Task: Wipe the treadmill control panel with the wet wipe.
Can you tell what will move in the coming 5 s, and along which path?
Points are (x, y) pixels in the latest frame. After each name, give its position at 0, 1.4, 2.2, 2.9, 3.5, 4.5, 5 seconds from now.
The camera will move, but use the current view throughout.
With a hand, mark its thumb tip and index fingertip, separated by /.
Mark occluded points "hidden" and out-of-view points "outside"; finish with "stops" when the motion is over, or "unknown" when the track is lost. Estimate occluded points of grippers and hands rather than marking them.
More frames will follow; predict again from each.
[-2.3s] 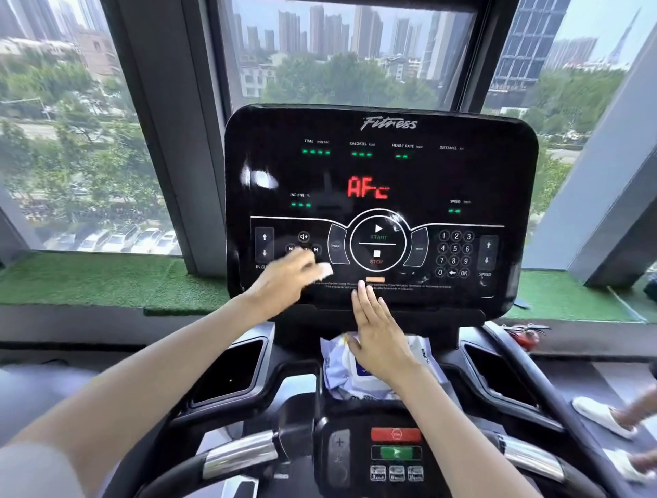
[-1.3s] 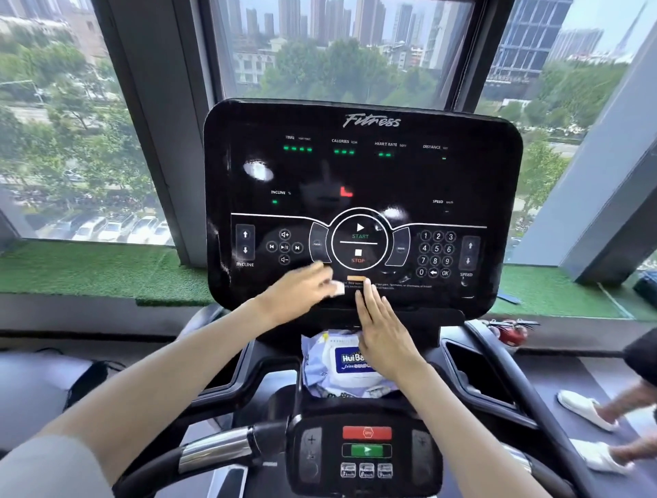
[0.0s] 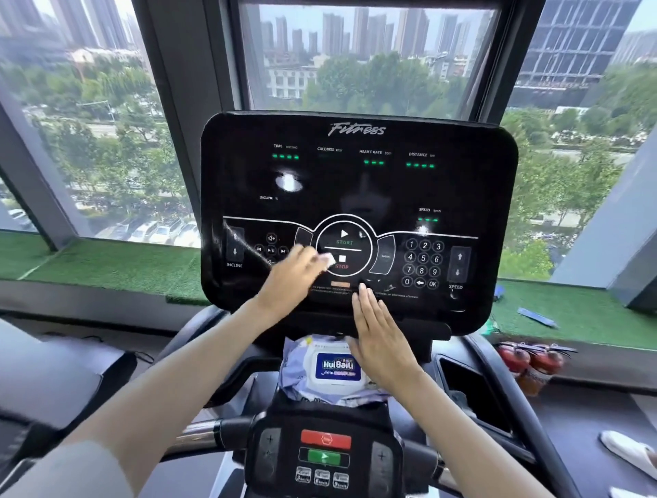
white wet wipe: (326, 261) (347, 238) (369, 246) (389, 292) (373, 289) (364, 290) (372, 276)
left hand: (308, 266)/(327, 260) (332, 244)/(347, 232) (352, 250)/(369, 240) (372, 284)/(387, 289) (372, 286)/(383, 264) (375, 282)/(360, 276) (380, 289)/(374, 275)
right hand: (351, 332)/(362, 296) (350, 345)/(362, 303) (356, 341)/(364, 305) (394, 319)/(398, 300) (386, 280)/(399, 264) (370, 273)/(369, 271) (384, 269)/(379, 270)

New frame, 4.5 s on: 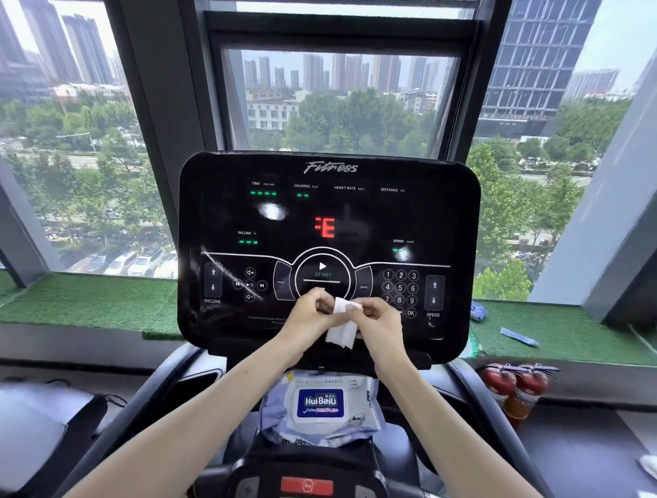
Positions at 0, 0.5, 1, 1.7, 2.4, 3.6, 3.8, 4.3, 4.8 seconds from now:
white wet wipe: (343, 322) (351, 308) (364, 290) (365, 330) (328, 325) (261, 326) (273, 328) (380, 308) (392, 304)
left hand: (353, 314)/(339, 309) (359, 321)/(352, 306) (345, 300)/(364, 288) (349, 327)/(360, 324) (300, 332)/(328, 323) (248, 326)/(258, 327) (272, 329)/(271, 328) (369, 305)/(380, 306) (380, 305)/(389, 304)
right hand: (348, 305)/(347, 303) (362, 301)/(357, 301) (375, 362)/(372, 334) (377, 370)/(378, 345) (376, 371)/(376, 350) (378, 369)/(376, 353) (378, 370)/(376, 353) (414, 382)/(405, 349) (416, 376)/(405, 351)

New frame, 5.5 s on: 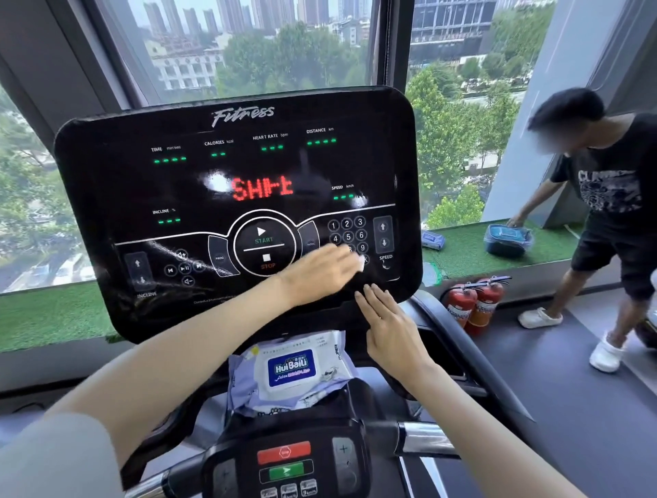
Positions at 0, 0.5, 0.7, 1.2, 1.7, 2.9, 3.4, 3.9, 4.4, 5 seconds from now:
white wet wipe: (358, 262) (342, 189) (368, 243) (368, 204) (395, 261) (363, 286) (272, 303) (213, 310) (144, 250) (227, 258)
left hand: (343, 259)/(356, 257) (320, 201)/(340, 191) (349, 234)/(364, 232) (345, 221)/(370, 207) (378, 258)/(392, 262) (363, 285)/(354, 286) (261, 297)/(269, 302) (188, 323)/(209, 311) (132, 275)/(146, 258) (206, 276)/(227, 259)
right hand: (379, 334)/(364, 296) (378, 336)/(361, 295) (378, 336)/(361, 295) (372, 335)/(362, 288) (389, 337)/(380, 297) (380, 330)/(374, 302) (306, 336)/(295, 313) (278, 345)/(268, 325) (280, 340)/(268, 326) (280, 337)/(270, 325)

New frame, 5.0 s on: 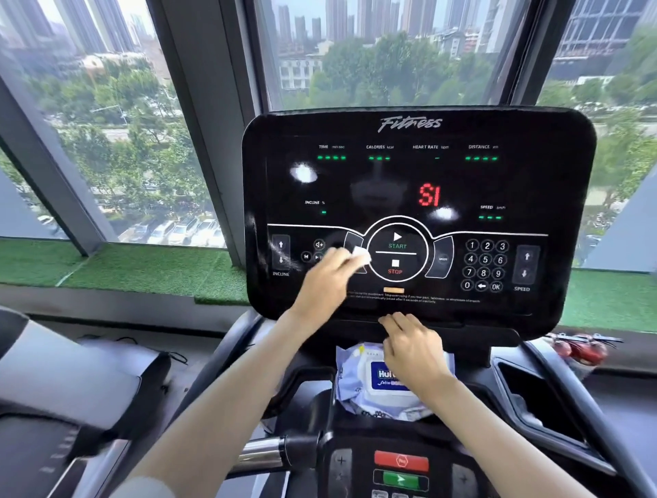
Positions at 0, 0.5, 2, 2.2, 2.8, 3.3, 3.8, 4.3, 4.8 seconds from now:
white wet wipe: (360, 256) (316, 218) (550, 262) (556, 274) hidden hidden (475, 303) (362, 244) (358, 270)
left hand: (338, 268)/(361, 256) (314, 242)/(322, 212) (532, 266)/(549, 261) (554, 271)/(531, 278) (514, 311)/(515, 314) (513, 312)/(511, 318) (469, 308)/(455, 311) (342, 265)/(366, 246) (335, 270)/(353, 268)
right hand: (395, 343)/(386, 328) (412, 353)/(398, 323) (540, 365)/(534, 342) (558, 362)/(538, 343) (561, 368)/(539, 343) (534, 379)/(531, 349) (501, 362)/(504, 327) (427, 353)/(424, 328) (431, 354)/(423, 341)

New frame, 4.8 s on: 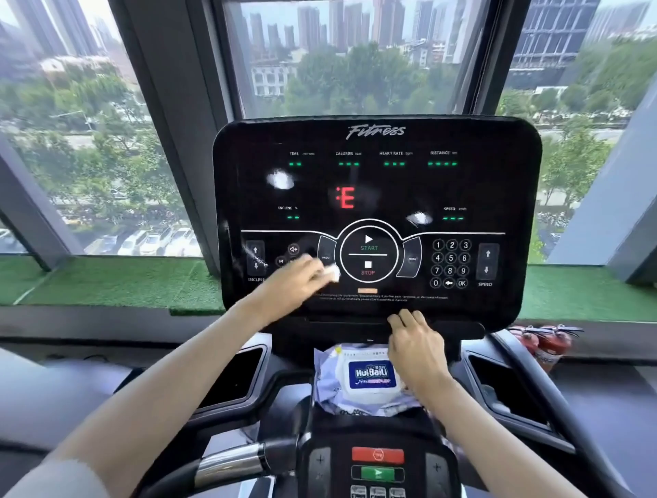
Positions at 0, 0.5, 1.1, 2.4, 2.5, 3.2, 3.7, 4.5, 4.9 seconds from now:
white wet wipe: (332, 273) (260, 201) (459, 259) (296, 152) (256, 169) (387, 214) (497, 154) (482, 283) (495, 298)
left hand: (309, 273)/(327, 271) (261, 232)/(266, 201) (427, 250)/(461, 245) (287, 185)/(302, 152) (252, 200)/(259, 165) (351, 230)/(381, 207) (459, 179)/(500, 156) (446, 282)/(478, 282) (464, 311)/(495, 302)
right hand: (404, 351)/(397, 339) (407, 337)/(400, 302) (465, 322)/(469, 287) (406, 268)/(402, 241) (394, 271)/(389, 242) (435, 277)/(441, 244) (494, 279)/(505, 248) (502, 323)/(492, 309) (503, 335)/(492, 321)

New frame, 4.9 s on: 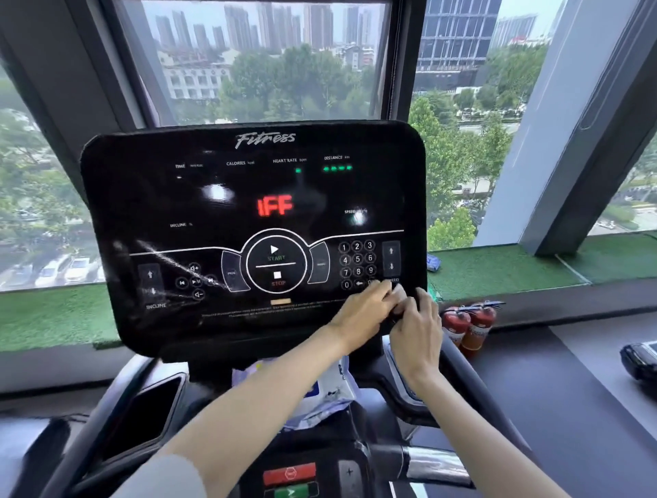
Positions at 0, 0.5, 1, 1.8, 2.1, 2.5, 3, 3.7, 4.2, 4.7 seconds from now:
white wet wipe: (398, 294) (246, 227) (203, 211) (293, 215) (163, 186) (189, 185) (207, 172) (403, 241) (135, 235) (211, 231)
left hand: (372, 311)/(398, 298) (227, 255)/(248, 228) (185, 246)/(207, 213) (277, 234)/(298, 216) (177, 224)/(168, 184) (192, 219)/(195, 182) (222, 209)/(215, 169) (383, 251)/(404, 234) (133, 257)/(128, 223) (187, 257)/(214, 234)
right hand: (410, 327)/(400, 315) (345, 324)/(333, 296) (320, 315)/(304, 283) (346, 297)/(334, 259) (357, 291)/(348, 250) (370, 288)/(365, 250) (387, 288)/(384, 249) (406, 301)/(398, 282) (347, 334)/(337, 315) (301, 376)/(289, 347)

